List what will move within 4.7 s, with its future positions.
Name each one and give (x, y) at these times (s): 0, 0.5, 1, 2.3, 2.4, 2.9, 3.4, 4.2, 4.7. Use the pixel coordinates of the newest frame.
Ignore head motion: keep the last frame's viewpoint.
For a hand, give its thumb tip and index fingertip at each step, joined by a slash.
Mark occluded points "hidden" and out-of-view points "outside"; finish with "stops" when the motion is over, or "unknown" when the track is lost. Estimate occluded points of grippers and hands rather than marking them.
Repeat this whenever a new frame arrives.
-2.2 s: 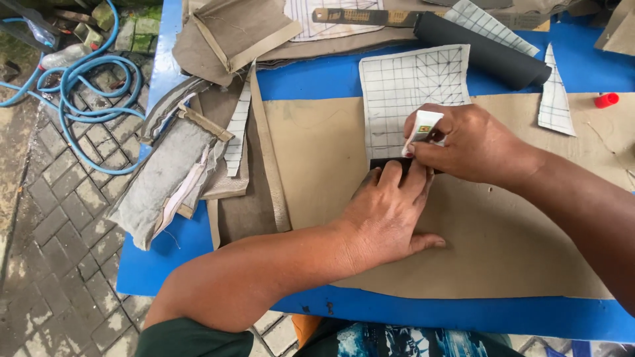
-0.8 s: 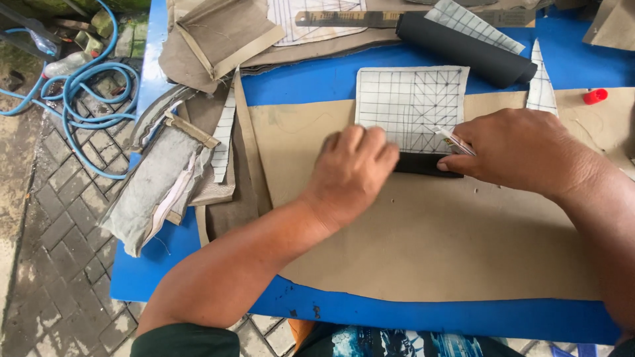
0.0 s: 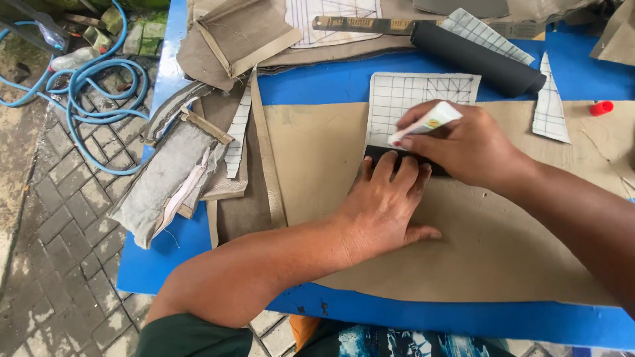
white glue tube: (427, 121) (394, 124) (483, 138) (390, 169) (383, 172) (485, 173) (458, 164) (464, 182) (405, 159)
black sheet with white grid backing: (419, 119) (424, 116) (424, 123) (411, 155) (412, 155) (415, 161) (413, 150) (419, 177) (403, 174)
left hand: (438, 236)/(421, 161) (431, 229)/(423, 168) (392, 179)/(419, 160) (439, 292)/(422, 208) (439, 292)/(422, 209) (416, 233)/(420, 199) (393, 175)/(395, 166) (438, 282)/(418, 203) (435, 290)/(415, 203)
right hand: (399, 143)/(402, 131) (382, 150)/(376, 135) (473, 156)/(466, 150) (372, 190)/(373, 179) (371, 190)/(368, 183) (478, 181)/(467, 179) (446, 176)/(446, 153) (461, 209)/(447, 181) (387, 181)/(391, 162)

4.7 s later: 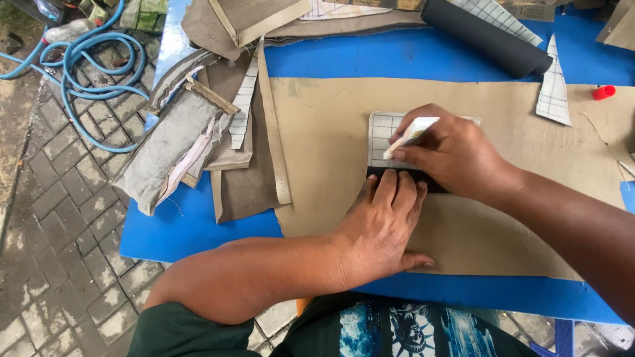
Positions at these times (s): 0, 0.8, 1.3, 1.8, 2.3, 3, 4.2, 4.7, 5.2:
white glue tube: (412, 134) (490, 154) (477, 151) (495, 123) (401, 114) (475, 149) (470, 132) (476, 133) (510, 99)
black sheet with white grid backing: (409, 151) (426, 154) (427, 143) (428, 143) (383, 139) (423, 143) (430, 127) (443, 117) (445, 119)
left hand: (434, 264)/(419, 179) (424, 225)/(427, 176) (412, 160)/(427, 150) (437, 220)/(422, 156) (438, 222)/(416, 160) (412, 180)/(422, 155) (413, 129)/(396, 119) (401, 109)/(414, 131) (408, 129)/(432, 126)
right hand: (393, 156)/(398, 137) (486, 178)/(478, 144) (463, 172)/(486, 166) (476, 136)/(480, 123) (385, 127)/(381, 121) (456, 174)/(451, 149) (460, 131)/(457, 123) (490, 128)/(465, 110) (485, 111)/(483, 99)

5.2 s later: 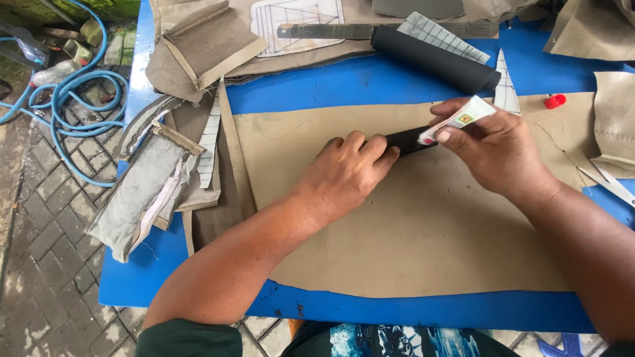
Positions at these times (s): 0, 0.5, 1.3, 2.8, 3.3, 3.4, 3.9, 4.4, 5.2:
white glue tube: (458, 119) (449, 135) (431, 147) (436, 138) (491, 103) (479, 111) (419, 219) (414, 188) (380, 218)
black sheet with white grid backing: (400, 143) (400, 143) (395, 145) (388, 167) (394, 144) (389, 146) (382, 138) (383, 148) (377, 146)
left hand: (366, 154)/(389, 150) (367, 153)/(388, 150) (373, 154)/(372, 160) (383, 212)/(359, 194) (387, 176)/(424, 164) (366, 201)/(399, 177) (343, 201)/(359, 209) (343, 224)/(360, 208) (344, 232)/(350, 207)
right hand: (437, 132)/(435, 119) (429, 144)/(431, 134) (413, 153)/(410, 141) (421, 156)/(427, 120) (455, 109)/(464, 87) (450, 119)/(451, 92) (426, 221)/(417, 213) (406, 209)/(390, 195) (373, 229)/(363, 216)

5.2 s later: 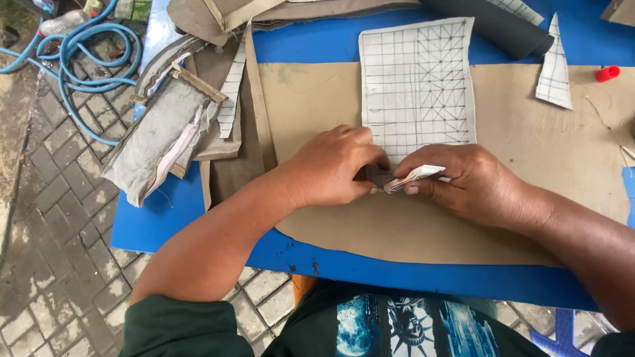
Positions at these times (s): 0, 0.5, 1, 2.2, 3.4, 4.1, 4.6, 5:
white glue tube: (415, 177) (457, 165) (492, 154) (462, 171) (413, 162) (474, 154) (460, 171) (470, 145)
left hand: (371, 192)/(379, 167) (369, 190)/(385, 166) (373, 190)/(385, 164) (387, 162)/(400, 162) (422, 281)/(426, 180) (425, 278)/(438, 188) (408, 222)/(426, 171) (386, 157)/(398, 133)
right hand: (406, 187)/(396, 174) (453, 177)/(438, 170) (489, 164)/(471, 160) (464, 172)/(453, 159) (414, 176)/(396, 147) (464, 164)/(452, 155) (463, 193)/(450, 175) (463, 161)/(460, 137)

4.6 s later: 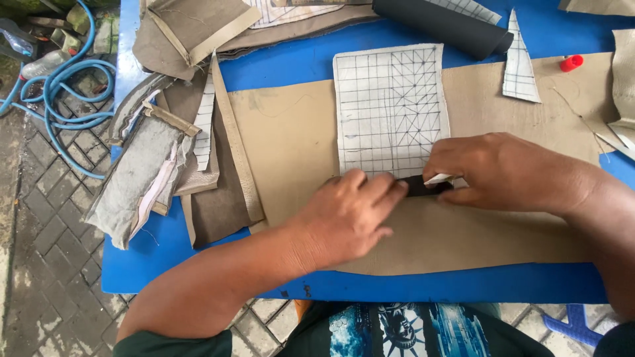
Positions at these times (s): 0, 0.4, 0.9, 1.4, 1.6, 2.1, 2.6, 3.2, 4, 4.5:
white glue tube: (438, 178) (445, 151) (444, 150) (459, 111) (443, 120) (424, 96) (363, 131) (469, 125) (440, 152) (439, 182)
black sheet with white grid backing: (392, 119) (390, 112) (393, 111) (395, 113) (392, 113) (391, 113) (389, 104) (395, 110) (393, 99) (386, 125)
left hand: (393, 235)/(403, 183) (363, 172)/(372, 149) (359, 151)/(372, 151) (422, 254)/(407, 172) (422, 252)/(405, 173) (423, 250)/(406, 171) (421, 246)/(402, 175) (418, 234)/(411, 161) (346, 141)/(366, 144) (413, 224)/(402, 163)
right hand: (443, 200)/(429, 183) (440, 167)/(434, 143) (439, 162)/(436, 152) (458, 127)/(453, 105) (436, 131)/(423, 115) (405, 115)/(412, 100) (357, 144)/(355, 134) (468, 139)/(458, 124) (447, 144)/(430, 134) (441, 169)/(432, 163)

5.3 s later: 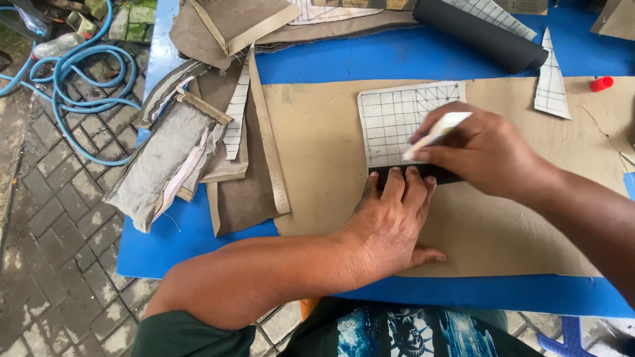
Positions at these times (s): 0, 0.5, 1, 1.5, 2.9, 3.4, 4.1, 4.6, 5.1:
white glue tube: (438, 134) (421, 144) (503, 150) (472, 132) (498, 130) (418, 128) (465, 129) (472, 156) (473, 153)
black sheet with white grid backing: (409, 134) (410, 132) (422, 131) (417, 120) (416, 140) (395, 147) (410, 144) (413, 140) (414, 140)
left hand: (445, 258)/(429, 175) (445, 259)/(428, 174) (441, 228)/(430, 163) (398, 151)/(408, 141) (436, 262)/(430, 189) (439, 262)/(427, 186) (438, 236)/(430, 161) (439, 227)/(428, 157) (429, 217)/(434, 173)
right hand: (417, 154)/(416, 142) (414, 163)/(409, 151) (495, 161)/(488, 156) (455, 140)/(463, 120) (482, 148)/(476, 142) (411, 141)/(402, 124) (462, 139)/(458, 124) (457, 166)/(454, 156) (456, 186)/(451, 150)

